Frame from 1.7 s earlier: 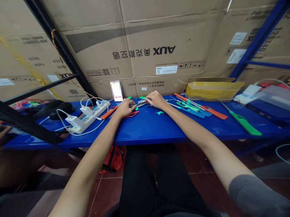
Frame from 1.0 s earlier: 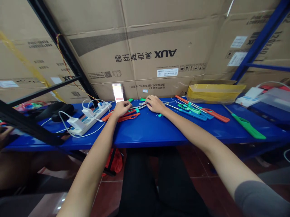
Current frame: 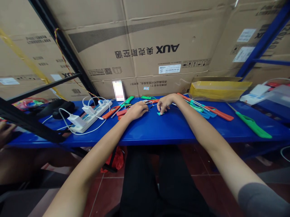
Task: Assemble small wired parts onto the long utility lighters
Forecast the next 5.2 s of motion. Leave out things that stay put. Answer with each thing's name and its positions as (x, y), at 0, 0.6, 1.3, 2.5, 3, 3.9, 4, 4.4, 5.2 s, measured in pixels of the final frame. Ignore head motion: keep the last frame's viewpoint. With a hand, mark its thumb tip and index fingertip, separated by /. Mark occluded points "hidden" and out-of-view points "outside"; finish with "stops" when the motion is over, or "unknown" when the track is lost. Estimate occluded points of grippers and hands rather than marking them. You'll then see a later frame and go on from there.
small green plastic trigger piece: (159, 113) (152, 108) stops
thin wire with small metal part: hidden hidden hidden hidden (153, 105) (146, 102) (146, 102) (146, 102) (152, 104)
left hand: (147, 110)/(148, 112) (147, 110)/(148, 111) (146, 109)/(148, 111) (144, 109)/(146, 111) (144, 108)/(145, 110) (145, 104)/(146, 105) (145, 104)/(146, 104) stops
right hand: (160, 118)/(161, 113) (151, 109)/(154, 107) (158, 116)/(159, 112) (159, 108)/(158, 109) (157, 111)/(157, 110) (147, 106)/(148, 106) (146, 105)/(147, 106) (145, 103)/(147, 104) (154, 107)/(154, 107)

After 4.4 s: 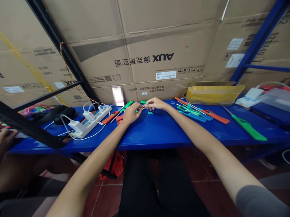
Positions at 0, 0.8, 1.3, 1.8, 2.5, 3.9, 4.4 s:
thin wire with small metal part: (144, 107) (151, 108) (151, 109) (154, 108) (146, 107) stops
right hand: (144, 107)/(146, 109) (153, 111)/(153, 112) (155, 111)/(154, 112) (157, 111)/(156, 112) (148, 110)/(148, 110) (143, 111)/(144, 110) (143, 110)/(144, 109)

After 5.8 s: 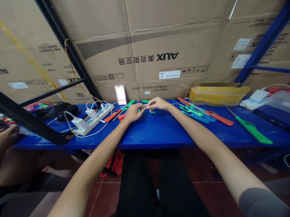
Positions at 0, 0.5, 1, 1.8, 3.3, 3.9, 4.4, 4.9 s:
left hand: (146, 108)/(145, 110) (147, 108)/(146, 110) (146, 108)/(145, 110) (147, 109)/(144, 111) (144, 107)/(142, 109) (144, 106)/(140, 107) (144, 105)/(142, 107) (144, 106)/(142, 108)
right hand: (146, 110)/(147, 109) (146, 109)/(147, 109) (146, 109)/(145, 108) (145, 109)/(145, 108) (141, 107)/(142, 108) (144, 105)/(141, 104) (145, 105)/(141, 105) (143, 106)/(141, 106)

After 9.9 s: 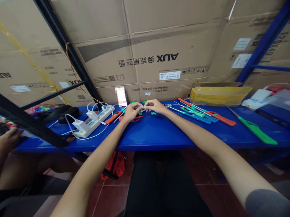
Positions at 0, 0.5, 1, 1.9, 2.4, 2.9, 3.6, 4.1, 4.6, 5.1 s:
thin wire with small metal part: (144, 107) (144, 107) (143, 107) (142, 107) (142, 107) (142, 107) (142, 107) (142, 107) (146, 104) (150, 102)
right hand: (142, 109)/(145, 108) (141, 109)/(144, 109) (142, 109)/(144, 110) (142, 109)/(141, 107) (142, 108)/(142, 108) (142, 108)/(142, 108) (142, 107)/(142, 108) (142, 109)/(141, 107) (145, 104)/(145, 104) (149, 102)/(148, 103)

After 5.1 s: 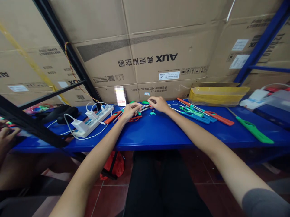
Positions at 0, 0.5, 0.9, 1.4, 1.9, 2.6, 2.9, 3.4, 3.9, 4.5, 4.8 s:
left hand: (144, 106)/(142, 107) (143, 107)/(138, 109) (138, 107)/(138, 108) stops
right hand: (148, 101)/(147, 102) (152, 105)/(148, 106) (153, 106)/(149, 108) stops

